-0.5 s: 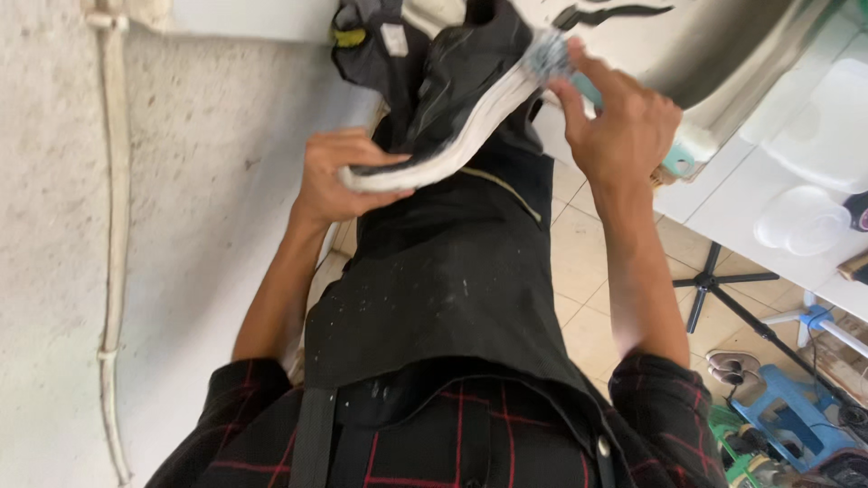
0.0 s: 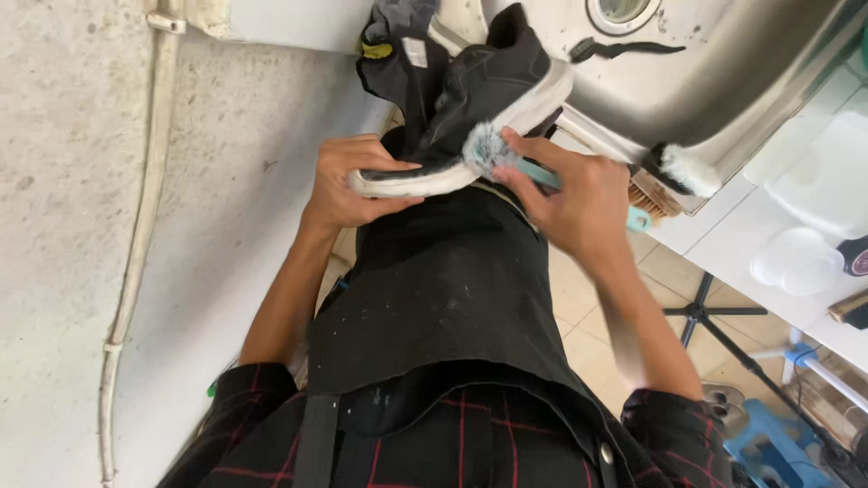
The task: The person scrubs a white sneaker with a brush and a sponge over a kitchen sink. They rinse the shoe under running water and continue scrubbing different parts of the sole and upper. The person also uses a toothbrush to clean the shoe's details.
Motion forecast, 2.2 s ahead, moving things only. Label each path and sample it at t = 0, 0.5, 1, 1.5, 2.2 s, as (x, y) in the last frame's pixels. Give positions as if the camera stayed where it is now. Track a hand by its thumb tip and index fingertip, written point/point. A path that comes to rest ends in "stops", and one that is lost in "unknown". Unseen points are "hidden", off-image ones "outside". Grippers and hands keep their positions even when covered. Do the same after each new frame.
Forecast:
light blue scrub brush: (549, 178) (519, 203) (589, 129) (624, 122) (551, 164)
left hand: (429, 200)/(417, 181) (422, 203)/(418, 184) (417, 197)/(407, 176) (418, 201)/(414, 182) (408, 206)/(411, 182)
right hand: (509, 164)/(522, 142) (484, 199)/(493, 166) (531, 132)/(552, 110) (552, 138)/(570, 120) (534, 146)/(575, 179)

